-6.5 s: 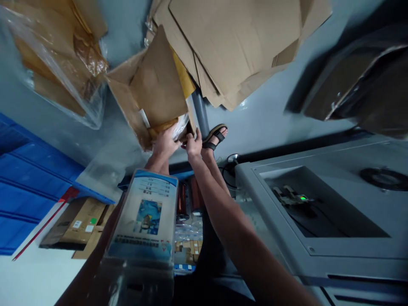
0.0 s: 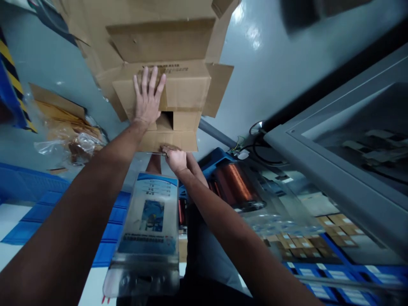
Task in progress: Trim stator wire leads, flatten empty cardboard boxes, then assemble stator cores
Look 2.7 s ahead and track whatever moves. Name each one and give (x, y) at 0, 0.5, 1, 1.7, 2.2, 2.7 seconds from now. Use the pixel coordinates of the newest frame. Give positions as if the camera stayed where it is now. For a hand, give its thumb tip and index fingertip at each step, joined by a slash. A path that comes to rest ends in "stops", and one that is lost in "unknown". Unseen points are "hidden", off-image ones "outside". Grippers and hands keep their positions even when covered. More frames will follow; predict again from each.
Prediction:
large printed cardboard box: (169, 94) (168, 92) (165, 88) (178, 117) (154, 168) (139, 159)
small metal cutter: (164, 152) (166, 151) (167, 104) (330, 98) (342, 103) (267, 170)
left hand: (159, 115)/(164, 76) (133, 93)/(145, 70) (152, 98)/(113, 93) (115, 161)/(134, 146) unknown
right hand: (165, 153)/(158, 150) (166, 151)/(163, 150) (165, 119)/(164, 120) (239, 113)/(244, 113) (270, 149)/(329, 125) (247, 198)/(269, 179)

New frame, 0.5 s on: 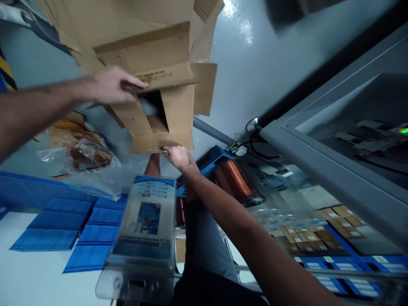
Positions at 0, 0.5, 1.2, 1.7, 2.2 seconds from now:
large printed cardboard box: (163, 95) (159, 92) (171, 120) (151, 170) (138, 162)
small metal cutter: (164, 152) (163, 107) (310, 96) (318, 101) (259, 166)
left hand: (129, 99)/(139, 76) (147, 102)/(109, 100) (115, 165)/(133, 150) unknown
right hand: (164, 153)/(162, 151) (162, 122)/(161, 123) (228, 113)/(235, 113) (257, 147)/(311, 121) (240, 194)/(262, 174)

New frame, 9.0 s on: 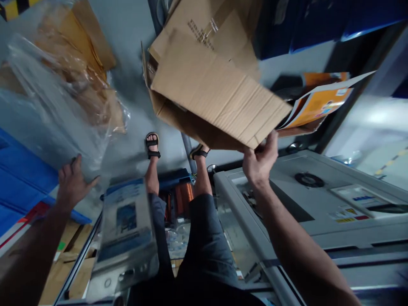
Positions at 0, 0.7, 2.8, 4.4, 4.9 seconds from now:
brown cardboard box: (214, 98) (203, 110) (216, 111) stops
small metal cutter: hidden hidden hidden (238, 137) (201, 125)
clear plastic bag with tan paper: (61, 98) (103, 91) stops
left hand: (98, 174)/(81, 152) (149, 146)/(150, 139) (196, 108)/(206, 86) (194, 111)/(205, 82) (194, 109)/(200, 81)
right hand: (245, 142)/(251, 134) (214, 169)/(212, 163) unknown

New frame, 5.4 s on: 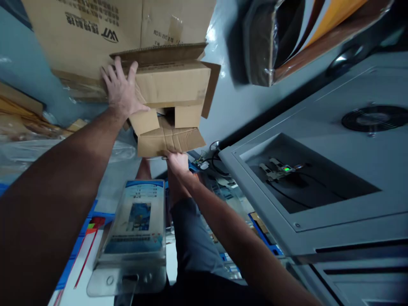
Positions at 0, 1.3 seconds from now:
brown cardboard box: (171, 100) (159, 96)
left hand: (147, 114)/(132, 65) (136, 82)/(90, 85)
right hand: (169, 151)/(168, 152) (166, 121)/(169, 126)

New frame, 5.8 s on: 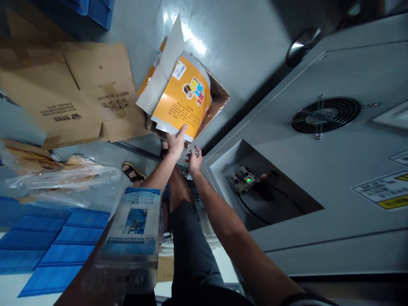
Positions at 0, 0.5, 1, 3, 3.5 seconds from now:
orange printed wrapper sheets: (180, 95) (166, 92) (178, 109) (76, 109) (76, 109)
orange printed wrapper sheets: (148, 81) hidden hidden (181, 98) (182, 123)
left hand: (185, 122)/(177, 120) (149, 107)/(148, 102) (150, 115)/(152, 114) (172, 126)/(168, 126) (151, 148)/(154, 138)
right hand: (190, 146)/(194, 145) (190, 119)/(186, 126) (188, 137)/(192, 137) (197, 118)/(190, 125) (185, 162)/(194, 158)

